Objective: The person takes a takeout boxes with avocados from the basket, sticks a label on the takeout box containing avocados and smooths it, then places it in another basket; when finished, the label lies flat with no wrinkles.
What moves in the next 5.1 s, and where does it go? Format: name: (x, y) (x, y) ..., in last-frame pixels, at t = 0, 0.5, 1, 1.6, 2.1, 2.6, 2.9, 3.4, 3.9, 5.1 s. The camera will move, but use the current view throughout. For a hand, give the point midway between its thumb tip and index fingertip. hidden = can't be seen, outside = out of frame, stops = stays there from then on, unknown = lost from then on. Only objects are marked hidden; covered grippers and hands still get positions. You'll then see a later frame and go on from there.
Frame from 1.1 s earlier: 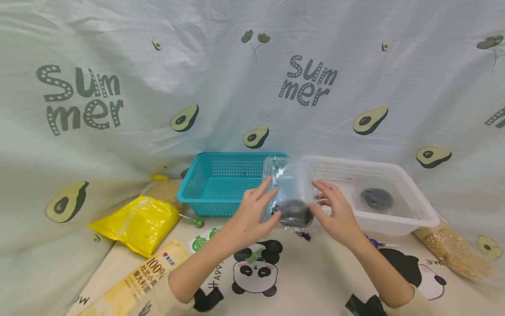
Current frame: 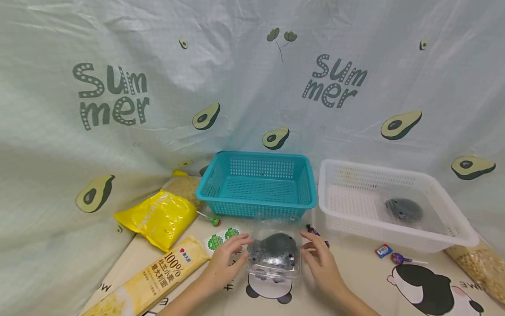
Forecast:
round green label: (232, 233) (232, 233) (232, 233) (227, 236) (232, 230) (274, 243) (275, 245) (283, 240) (286, 241) (279, 226)
round green label: (215, 242) (215, 242) (215, 242) (214, 240) (216, 243) (253, 255) (253, 255) (260, 245) (255, 246) hidden
white label backing sheet: (223, 238) (223, 238) (223, 238) (223, 237) (225, 236) (264, 248) (264, 249) (271, 243) (268, 244) hidden
left hand: (246, 245) (221, 234) (220, 235) (219, 238) (223, 234) (261, 246) (263, 247) (251, 238) (243, 238) (259, 228)
right hand: (297, 242) (300, 244) (299, 245) (299, 245) (297, 243) (279, 238) (279, 243) (288, 240) (293, 238) (285, 228)

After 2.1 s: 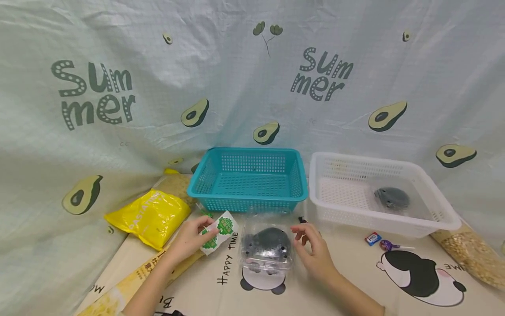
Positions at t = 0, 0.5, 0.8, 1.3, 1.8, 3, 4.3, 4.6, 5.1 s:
round green label: (225, 226) (265, 237) (266, 238) (274, 234) (278, 234) (271, 220) (268, 230) stops
round green label: (209, 240) (244, 249) (244, 249) (251, 239) (247, 240) hidden (216, 241) stops
white label backing sheet: (218, 233) (255, 242) (255, 243) (262, 236) (259, 238) hidden (221, 234) stops
left hand: (215, 230) (253, 240) (255, 241) (243, 232) (235, 233) (252, 222) (263, 230) (263, 239) (254, 240)
right hand: (288, 235) (270, 231) (271, 236) (280, 233) (284, 231) (276, 222) (270, 226) (268, 235) (278, 234)

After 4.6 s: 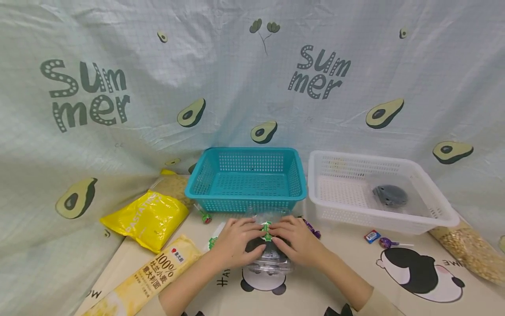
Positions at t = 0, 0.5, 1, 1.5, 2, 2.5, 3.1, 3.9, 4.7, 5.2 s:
clear takeout box with avocado: (267, 246) (267, 246) (269, 247) (255, 202) (232, 168) (227, 173) (225, 183) stops
clear takeout box with avocado: (389, 195) (389, 195) (389, 195) (389, 195) (389, 195) (389, 195) (389, 195) (389, 195) (389, 194) (354, 189)
round green label: (267, 231) (267, 231) (269, 236) (254, 193) (231, 162) (227, 167) (224, 180) stops
left hand: (263, 240) (254, 241) (255, 259) (236, 223) (215, 178) (212, 174) (214, 188) (279, 173) (347, 191) (344, 192)
right hand: (267, 236) (277, 234) (279, 250) (266, 210) (238, 171) (232, 172) (231, 187) (344, 179) (395, 195) (358, 191)

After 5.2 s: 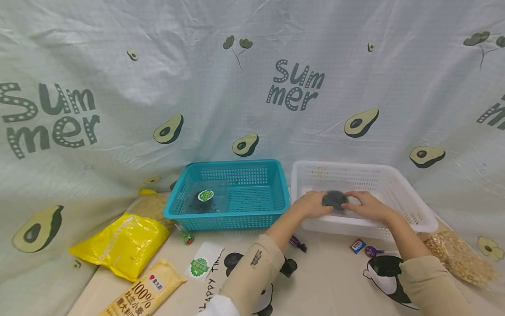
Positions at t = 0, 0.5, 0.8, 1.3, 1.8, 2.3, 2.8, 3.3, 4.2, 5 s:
clear takeout box with avocado: (335, 198) (332, 193) (319, 182) (278, 204) (256, 255) (251, 259) stops
round green label: (200, 268) (200, 268) (200, 268) (200, 268) (200, 268) (200, 268) (198, 264) (195, 255) (244, 262) (246, 261)
white label backing sheet: (204, 261) (204, 261) (204, 261) (204, 261) (204, 261) (204, 261) (205, 256) (197, 251) (243, 255) (242, 252)
left hand: (326, 201) (323, 195) (311, 182) (263, 211) (236, 267) (229, 266) (197, 254) (194, 250) (244, 258) (230, 257)
right hand: (340, 200) (336, 194) (333, 185) (298, 211) (275, 262) (268, 259) (279, 251) (279, 252) (250, 257) (254, 258)

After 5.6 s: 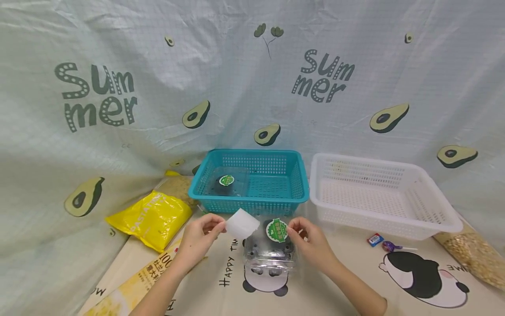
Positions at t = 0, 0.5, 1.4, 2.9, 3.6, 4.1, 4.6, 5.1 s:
clear takeout box with avocado: (270, 243) (270, 243) (270, 243) (270, 243) (271, 244) (275, 245) (279, 217) (274, 172)
round green label: (276, 231) (282, 230) (274, 227) (272, 231) (273, 232) (277, 233) (279, 207) (274, 166)
white label backing sheet: (242, 224) (220, 236) stops
left hand: (222, 225) (200, 240) (264, 225) (269, 236) (263, 251) (266, 256) (267, 237) (267, 188)
right hand: (284, 232) (289, 231) (280, 230) (270, 238) (278, 246) (282, 248) (287, 224) (281, 180)

